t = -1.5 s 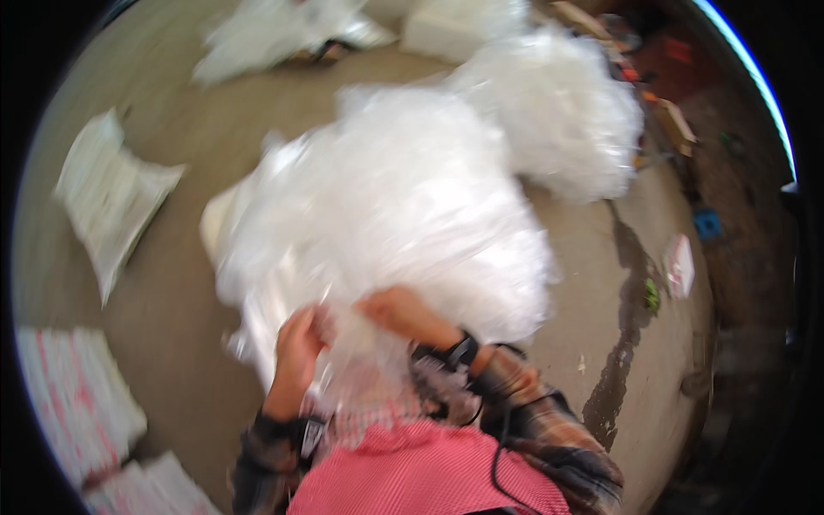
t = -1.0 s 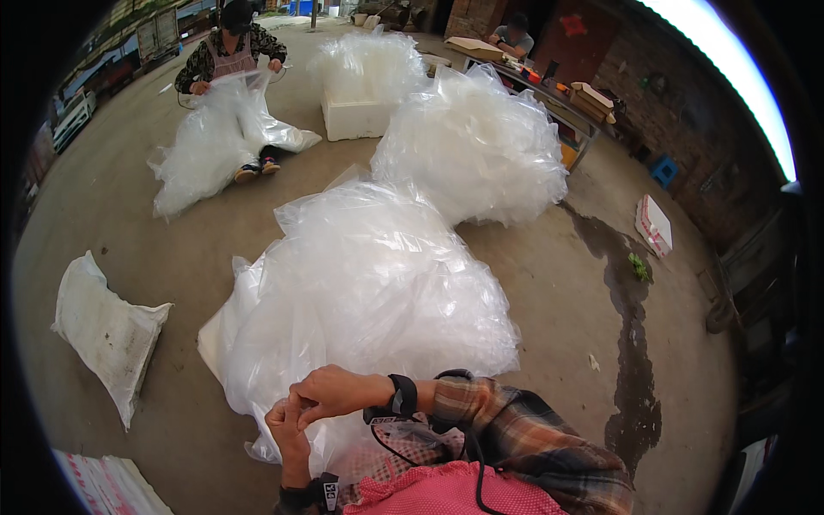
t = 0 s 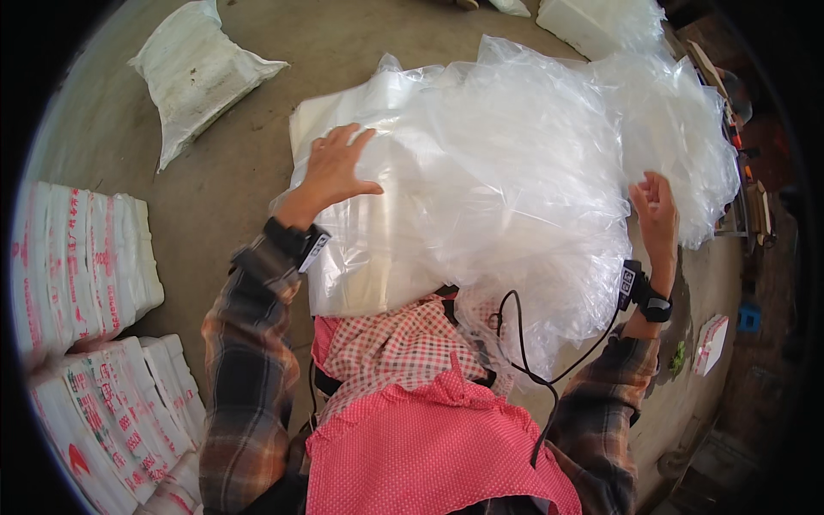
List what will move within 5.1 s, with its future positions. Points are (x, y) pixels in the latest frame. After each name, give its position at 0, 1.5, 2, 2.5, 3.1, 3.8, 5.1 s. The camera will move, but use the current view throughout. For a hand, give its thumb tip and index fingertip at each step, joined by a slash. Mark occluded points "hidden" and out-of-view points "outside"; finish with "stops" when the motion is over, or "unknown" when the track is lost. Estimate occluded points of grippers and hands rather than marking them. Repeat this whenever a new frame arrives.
clear plastic bag: (451, 180) (451, 162) (443, 168) (460, 172) (462, 164) (439, 185) (473, 227)
left hand: (370, 174)/(362, 139) (474, 118)/(486, 100) (458, 118)/(452, 84) (426, 123)/(428, 113) (316, 85)/(321, 95) (421, 229)/(425, 203) (327, 250)/(331, 238)
right hand: (629, 187)/(639, 177) (480, 85)/(473, 108) (468, 92)/(462, 129) (551, 101)/(555, 115) (609, 133)/(599, 149) (511, 230)/(506, 172) (607, 272)/(606, 257)

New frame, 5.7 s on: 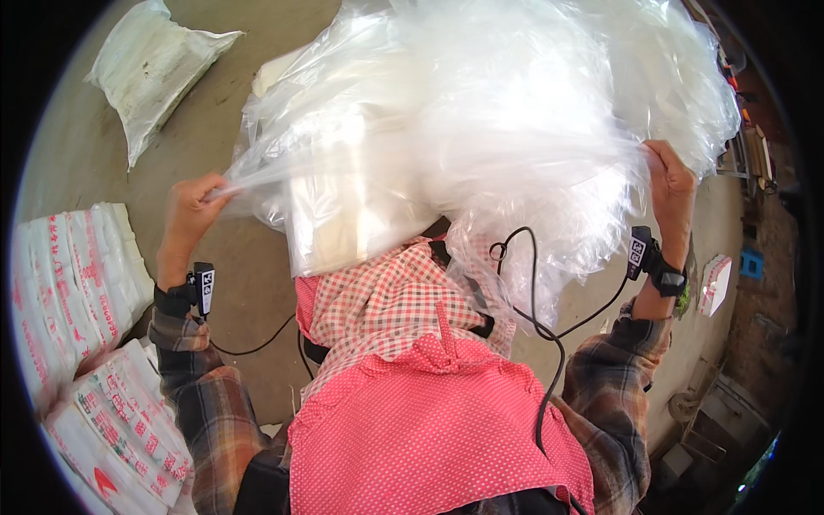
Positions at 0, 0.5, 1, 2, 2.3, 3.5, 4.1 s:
clear plastic bag: (431, 148) (466, 72) (505, 86) hidden hidden hidden hidden
clear plastic bag: hidden hidden (340, 140) (338, 140) (374, 175) (390, 166) (380, 136)
pile of crumpled clear plastic bags: (521, 135) (521, 135) (514, 118) (504, 99) stops
left hand: (244, 188)/(235, 171) (528, 75)/(538, 74) (369, 152)/(380, 149) (435, 235)/(434, 216) (368, 171)/(376, 171) (255, 196)/(246, 206) (312, 108)/(303, 101)
right hand: (635, 152)/(635, 147) (437, 273)/(407, 236) (543, 111)/(562, 101) (386, 146)/(419, 165) (433, 132)/(421, 162) (542, 160)/(546, 173) (428, 63)/(422, 58)

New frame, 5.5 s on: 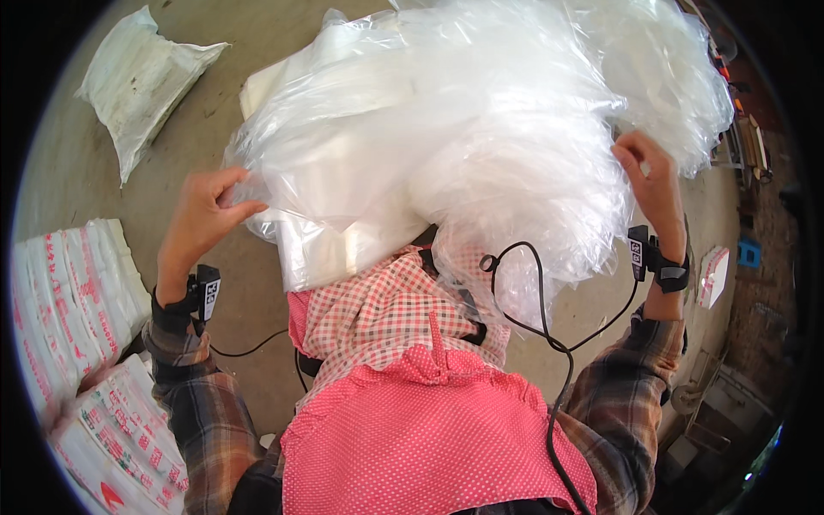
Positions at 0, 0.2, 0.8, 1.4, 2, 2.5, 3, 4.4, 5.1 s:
clear plastic bag: (418, 148) (405, 128) (405, 139) (472, 68) hidden hidden hidden hidden hidden
pile of crumpled clear plastic bags: (521, 148) (521, 148) (521, 148) (498, 107) (502, 117) (497, 111) (500, 102) (504, 113) (530, 144)
left hand: (262, 205)/(259, 179) (299, 213)/(299, 181) (209, 191)/(214, 182) (617, 282)/(624, 263) (627, 399)/(597, 393) (637, 436)/(630, 403) (583, 459)/(623, 338) (171, 171)/(180, 153) (286, 202)/(298, 202)
right hand: (603, 148)/(610, 137) (506, 151)/(490, 66) (600, 175)/(596, 164) (436, 70)/(442, 54) (555, 162)/(560, 162) (551, 156)/(554, 157) (562, 155)/(563, 154) (539, 153)/(542, 144) (575, 193)/(580, 190)

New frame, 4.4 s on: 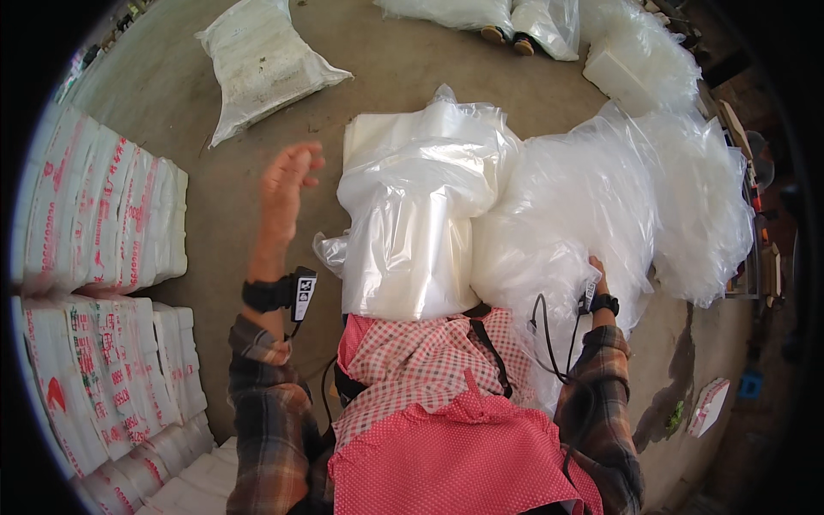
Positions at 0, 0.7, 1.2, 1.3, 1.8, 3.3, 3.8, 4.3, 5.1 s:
clear plastic bag: (412, 212) (412, 212) (412, 212) (412, 212) (412, 212) (439, 258) (426, 257) stops
pile of crumpled clear plastic bags: (560, 225) (584, 259) (619, 231) (621, 227) (604, 224) stops
left hand: (304, 163)/(315, 153) (357, 240)/(366, 244) (339, 247)/(346, 249) (336, 246)/(340, 247) (322, 231)/(315, 229) (460, 242)/(462, 248) (444, 233)/(441, 227) (442, 342)/(529, 358) (445, 248)/(428, 253)
right hand: (579, 267)/(583, 260) (600, 308)/(605, 306) (581, 284)/(578, 272) (598, 279)/(597, 271) (605, 268)/(614, 243) (490, 284)/(494, 289) (494, 286)/(497, 292) (490, 286)/(494, 291) (459, 267)/(470, 252)

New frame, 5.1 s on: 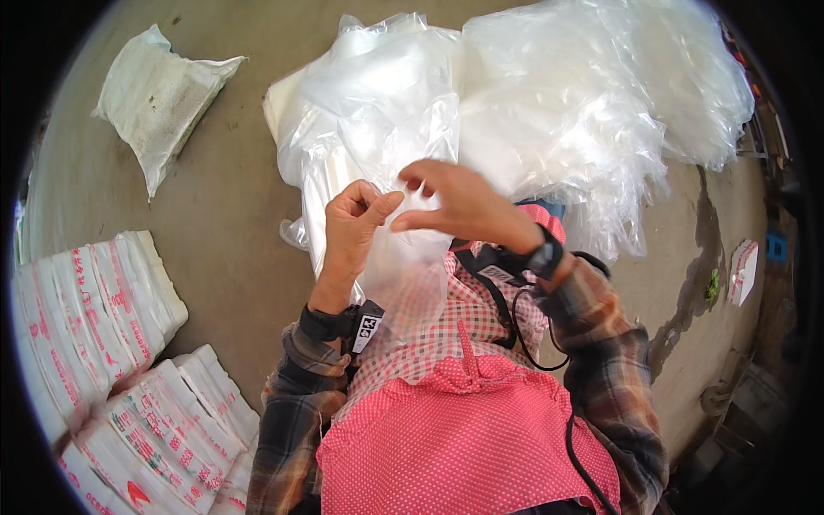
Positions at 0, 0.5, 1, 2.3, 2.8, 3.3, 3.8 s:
clear plastic bag: (393, 193) (410, 186) (410, 152) (440, 145) (416, 140) (413, 137) (394, 149)
left hand: (384, 197)/(367, 212) (256, 224)/(252, 233) (369, 167)/(348, 134) (376, 166)/(370, 111) (404, 164)/(398, 141) (422, 126)/(419, 122) (429, 143)/(422, 144)
right hand: (404, 216)/(413, 191) (574, 148)/(568, 163) (453, 148)/(473, 121) (580, 173)/(591, 157) outside (465, 123)/(468, 116) (449, 111)/(456, 127)

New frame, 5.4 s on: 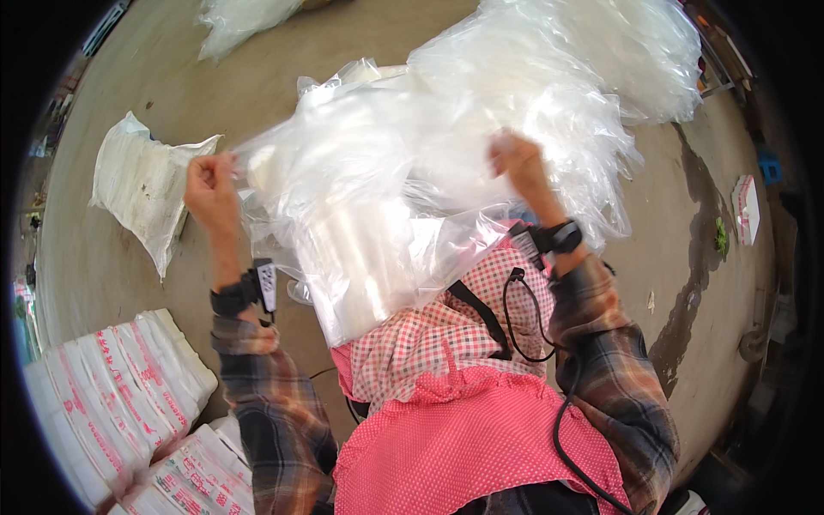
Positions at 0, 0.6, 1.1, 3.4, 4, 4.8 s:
clear plastic bag: (373, 174) (426, 170) (425, 185) hidden hidden hidden
clear plastic bag: hidden hidden hidden (356, 207) (355, 213) (384, 247)
left hand: (220, 158)/(218, 165) (387, 233)/(378, 211) (387, 250)/(380, 223) (312, 247)/(315, 249) (441, 307)/(429, 269) (347, 264)/(374, 259)
right hand: (498, 144)/(493, 151) (618, 138)/(623, 130) (484, 229)/(493, 223) (611, 274)/(610, 273) (391, 228)/(412, 223) (389, 214)/(393, 223)

